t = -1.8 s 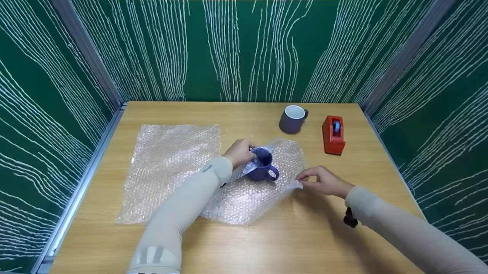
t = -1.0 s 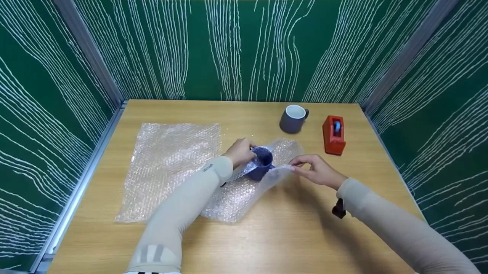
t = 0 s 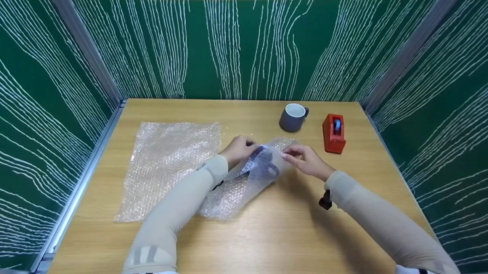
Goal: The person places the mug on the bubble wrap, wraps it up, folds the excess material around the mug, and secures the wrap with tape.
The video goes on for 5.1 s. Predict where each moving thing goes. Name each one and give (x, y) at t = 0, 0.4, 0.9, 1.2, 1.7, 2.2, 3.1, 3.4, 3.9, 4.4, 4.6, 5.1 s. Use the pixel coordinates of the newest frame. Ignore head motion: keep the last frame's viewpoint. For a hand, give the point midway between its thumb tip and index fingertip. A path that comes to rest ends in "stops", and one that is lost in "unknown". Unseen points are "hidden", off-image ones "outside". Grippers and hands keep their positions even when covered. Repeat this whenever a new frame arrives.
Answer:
bubble wrap sheet: (248, 180) (248, 180) (247, 180) (247, 179) (247, 180) (246, 180) (247, 179) (247, 179) (248, 180) (256, 182) (257, 183) (259, 183)
left hand: (268, 148) (265, 139) (269, 144) (267, 149) (265, 150) (264, 150) (263, 149) (263, 149) (264, 149) (261, 153) (261, 154) (261, 158)
right hand: (291, 155) (289, 152) (284, 150) (283, 150) (282, 148) (280, 153) (269, 162) (269, 163) (271, 166) (275, 164) (275, 164) (276, 155)

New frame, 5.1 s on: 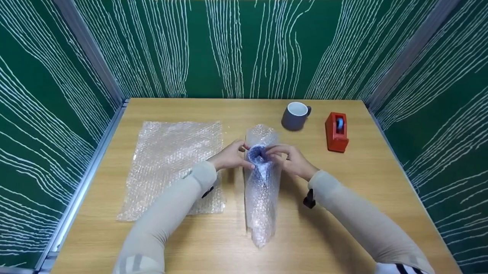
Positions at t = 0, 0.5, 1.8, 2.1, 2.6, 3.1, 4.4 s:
right hand: (279, 154) (284, 144) (279, 144) (276, 145) (275, 146) (275, 149) (273, 132)

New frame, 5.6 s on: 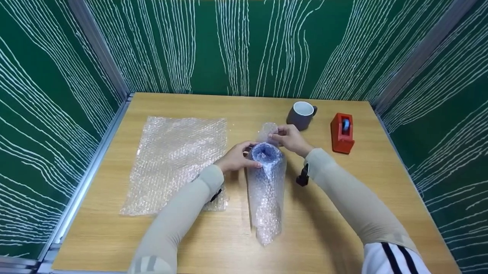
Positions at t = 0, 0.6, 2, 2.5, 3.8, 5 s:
right hand: (279, 135) (281, 142) (280, 157) (278, 152) (281, 155) (280, 159)

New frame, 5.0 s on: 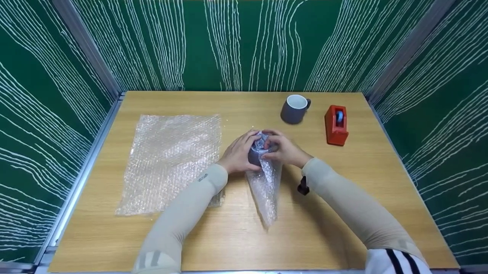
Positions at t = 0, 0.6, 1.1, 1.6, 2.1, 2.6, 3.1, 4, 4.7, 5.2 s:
bubble wrap sheet: (265, 172) (265, 171) (263, 171) (263, 170) (263, 169) (261, 169) (261, 169) (261, 168) (264, 159) (263, 152)
right hand: (274, 153) (275, 152) (274, 152) (275, 143) (280, 148) (286, 167) (281, 185) (274, 189) (281, 173) (283, 158)

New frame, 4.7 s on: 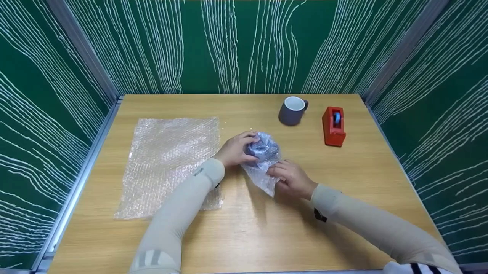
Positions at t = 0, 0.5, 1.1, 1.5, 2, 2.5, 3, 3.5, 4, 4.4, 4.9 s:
bubble wrap sheet: (262, 161) (261, 154) (262, 152) (263, 151) (262, 150) (261, 152) (261, 154) stops
left hand: (269, 148) (268, 148) (269, 142) (270, 150) (267, 146) (266, 138) (267, 136) (266, 137) (270, 144) (270, 148) (271, 149)
right hand: (280, 175) (281, 160) (277, 150) (275, 145) (275, 145) (274, 143) (277, 144) (278, 142) (276, 141) (277, 143) (282, 142)

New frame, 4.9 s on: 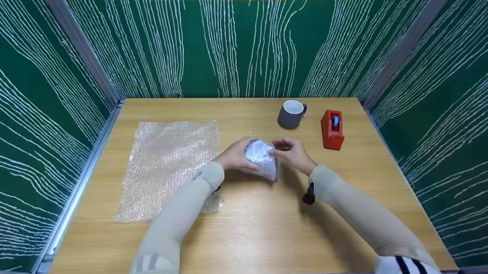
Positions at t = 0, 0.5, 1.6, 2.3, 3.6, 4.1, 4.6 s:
right hand: (281, 145) (299, 139) (341, 123) (348, 127) (349, 127) (353, 131) (356, 135)

